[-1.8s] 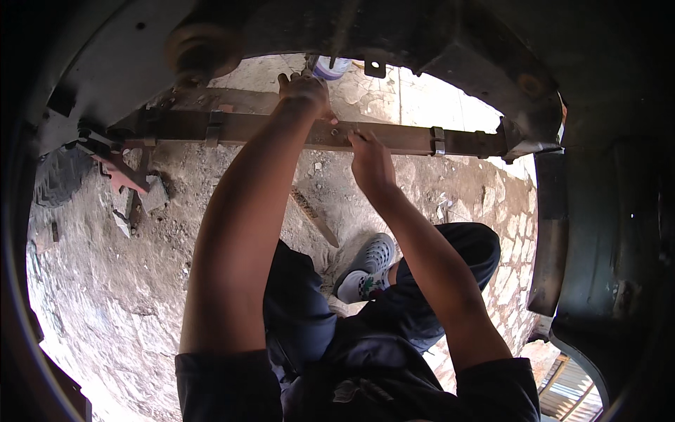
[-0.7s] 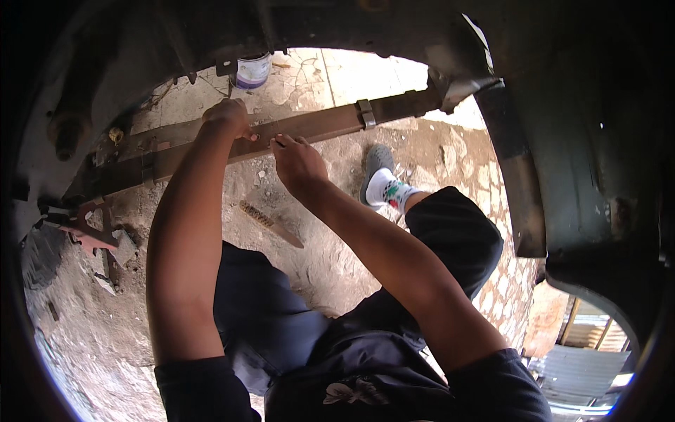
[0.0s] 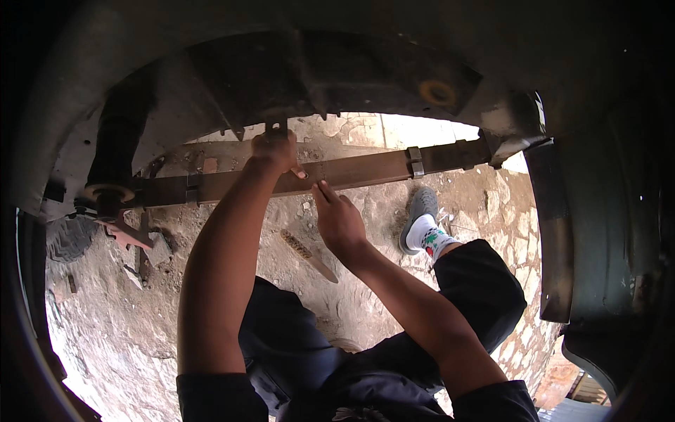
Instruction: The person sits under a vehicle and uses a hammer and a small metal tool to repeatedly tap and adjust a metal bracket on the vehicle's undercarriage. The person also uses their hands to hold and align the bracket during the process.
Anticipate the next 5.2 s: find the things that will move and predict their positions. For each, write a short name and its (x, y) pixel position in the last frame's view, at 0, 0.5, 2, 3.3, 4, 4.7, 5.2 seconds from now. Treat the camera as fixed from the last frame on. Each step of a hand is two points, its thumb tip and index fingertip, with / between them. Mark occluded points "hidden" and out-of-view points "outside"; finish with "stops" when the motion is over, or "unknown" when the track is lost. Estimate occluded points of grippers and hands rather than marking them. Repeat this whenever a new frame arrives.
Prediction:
piece of brown sandpaper: (322, 189) (323, 179) (316, 183) (335, 197) (297, 215) (308, 225) (317, 213)
left hand: (300, 174)/(286, 144) (305, 173)/(292, 145) (294, 159)/(294, 156) (308, 145)/(292, 148) (304, 215)/(290, 218) (302, 212)/(297, 203) (308, 207)/(304, 200)
right hand: (324, 204)/(319, 182) (329, 193)/(317, 176) (325, 195)/(328, 179) (334, 208)/(333, 200) (298, 224)/(295, 208) (312, 217)/(303, 213) (317, 219)/(314, 211)

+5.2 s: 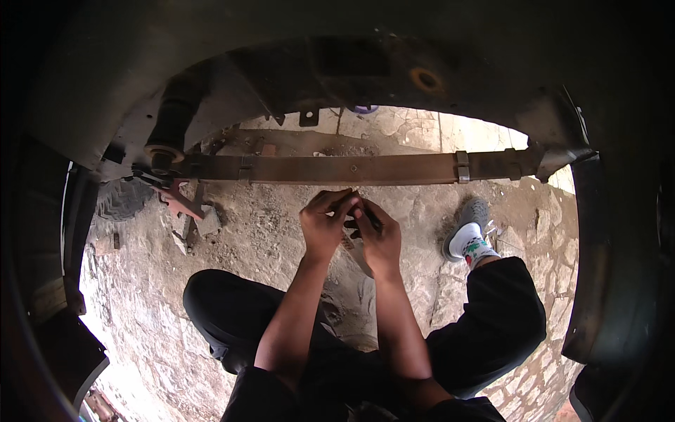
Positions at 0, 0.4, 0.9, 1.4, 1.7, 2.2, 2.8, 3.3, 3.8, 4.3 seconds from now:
piece of brown sandpaper: (360, 206) (362, 209) (360, 187) (354, 179) (378, 180) (371, 179) (351, 179) (361, 178) (376, 178) (407, 179)
left hand: (352, 199)/(349, 192) (361, 209)/(359, 208) (324, 183)/(320, 180) (320, 186)/(324, 185) (306, 186)/(311, 187) (314, 181)/(319, 184) (315, 200)/(315, 198) (324, 201)/(323, 198) (345, 204)/(344, 203) (347, 205)/(348, 205)
right hand: (358, 211)/(358, 204) (365, 214)/(359, 216) (364, 181)/(355, 193) (352, 177)/(352, 193) (373, 173)/(369, 190) (371, 173)/(363, 188) (353, 174)/(354, 187) (362, 173)/(359, 190) (379, 173)/(384, 192) (404, 173)/(406, 194)

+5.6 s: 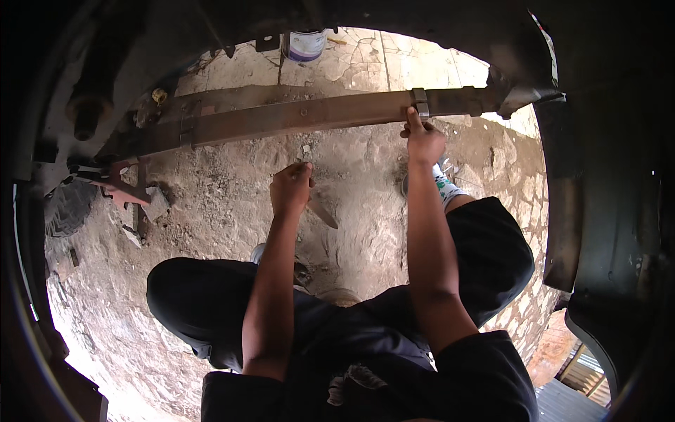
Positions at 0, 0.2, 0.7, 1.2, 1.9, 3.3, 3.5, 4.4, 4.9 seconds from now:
piece of brown sandpaper: (409, 114) (371, 112) (363, 115) (379, 114) (364, 110) (330, 118) (356, 116) (356, 114) (376, 112)
left hand: (312, 163)/(312, 167) (315, 144)/(315, 147) (326, 159)/(331, 164) (321, 162)/(330, 159) (298, 164)/(304, 158) (293, 156)/(302, 148) (293, 163)/(302, 155) (289, 158)/(297, 150) (303, 156)/(312, 147)
right hand: (395, 106)/(392, 124) (378, 105)/(376, 126) (367, 108)/(365, 131) (383, 107)/(377, 131) (364, 105)/(359, 125) (333, 111)/(335, 130) (357, 108)/(354, 131) (362, 103)/(367, 125) (375, 105)/(378, 127)

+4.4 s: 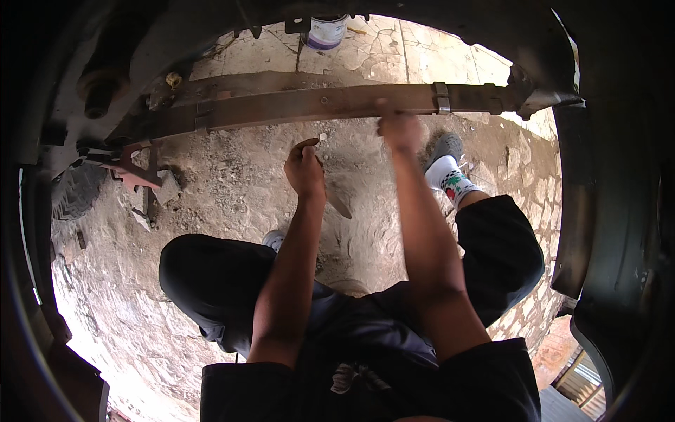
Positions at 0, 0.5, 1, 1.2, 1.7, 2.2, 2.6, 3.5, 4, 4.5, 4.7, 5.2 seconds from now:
wooden-handled wire brush: (335, 200) (335, 200) (335, 200) (335, 200) (335, 200) (335, 200) (335, 200) (335, 200) (328, 188) (255, 168) (310, 125) (307, 121)
piece of brown sandpaper: (382, 108) (402, 107) (433, 108) (404, 109) (396, 111) (434, 106) (412, 109) (314, 184) (291, 157) (264, 144) (268, 146) (257, 146)
left hand: (311, 148)/(320, 140) (326, 145)/(335, 138) (310, 136)/(318, 128) (310, 138)/(319, 132) (308, 139)/(318, 132) (321, 141)/(331, 134) (338, 142)/(347, 136) (311, 164)/(312, 167) (286, 149)/(288, 151) (262, 133)/(268, 137) (266, 134)/(274, 137) (257, 131)/(266, 132)
right hand: (389, 97)/(392, 119) (401, 100)/(403, 122) (423, 100)/(426, 123) (412, 100)/(414, 125) (398, 102)/(406, 125) (429, 100)/(428, 124) (407, 103)/(408, 124) (336, 183)/(343, 179) (332, 200)/(342, 188) (327, 155)/(337, 117) (345, 135)/(342, 99) (320, 132)/(314, 99)

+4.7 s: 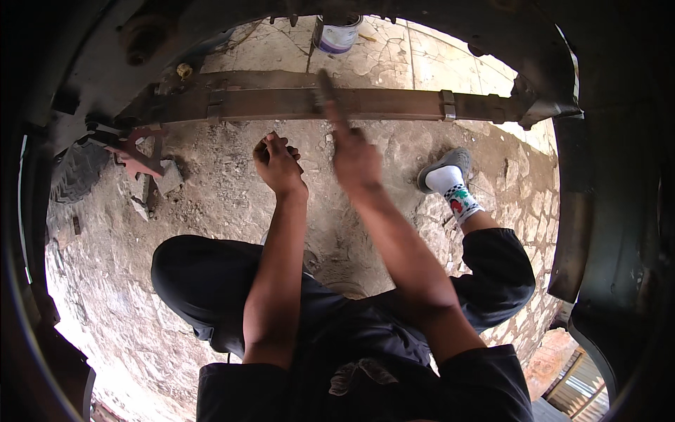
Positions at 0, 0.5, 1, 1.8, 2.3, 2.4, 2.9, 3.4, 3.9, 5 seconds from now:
wooden-handled wire brush: (332, 108) (328, 107) (338, 124) (336, 124) (333, 119) (347, 90) (352, 76) (353, 72) (430, 120) (390, 81)
piece of brown sandpaper: (271, 145) (260, 144) (244, 139) (254, 137) (258, 136) (262, 138) (251, 145) (263, 144) (296, 134) (316, 143)
left hand: (269, 132)/(276, 136) (261, 130)/(269, 131) (242, 128)/(252, 129) (254, 123)/(263, 125) (260, 123)/(268, 124) (260, 125)/(270, 128) (251, 131)/(262, 136) (265, 134)/(271, 135) (291, 126)/(299, 129) (309, 131)/(318, 131)
right hand: (346, 137)/(345, 102) (322, 133)/(318, 100) (340, 142)/(344, 105) (363, 141)/(368, 104) (350, 136)/(351, 96) (343, 112)/(346, 76) (331, 110)/(325, 74) (326, 110)/(315, 77) (404, 164)/(426, 132) (383, 141)/(397, 109)

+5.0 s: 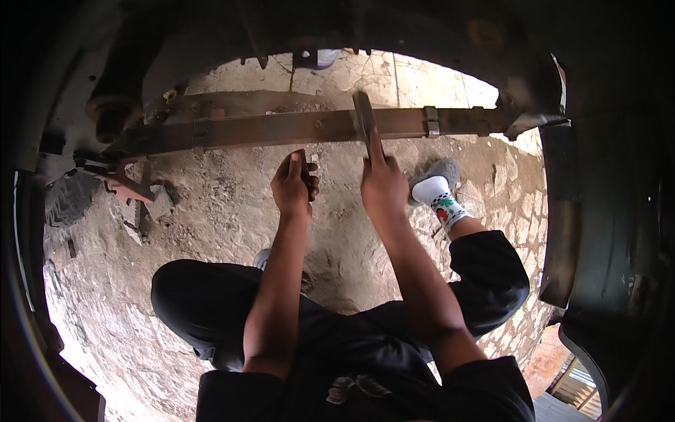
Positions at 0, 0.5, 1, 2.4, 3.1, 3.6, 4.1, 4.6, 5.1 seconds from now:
wooden-handled wire brush: (367, 127) (362, 157) (368, 110) (373, 149) (354, 105) (379, 116) (392, 141) (398, 145) (428, 143)
piece of brown sandpaper: (303, 166) (308, 160) (309, 157) (313, 159) (308, 165) (320, 164) (327, 163) (302, 164) (319, 161)
left hand: (296, 155)/(305, 153) (296, 148)/(307, 145) (299, 145)/(308, 142) (306, 146)/(317, 148) (299, 154)/(305, 157) (316, 152)/(308, 151) (323, 151)/(327, 154) (296, 154)/(303, 154) (311, 153)/(320, 152)
right hand: (368, 161)/(381, 129) (365, 194)/(374, 161) (365, 137)/(374, 108) (369, 183)/(382, 146) (352, 140)/(361, 103) (378, 152)/(390, 115) (391, 174)/(402, 134) (400, 179)/(407, 141) (426, 180)/(437, 141)

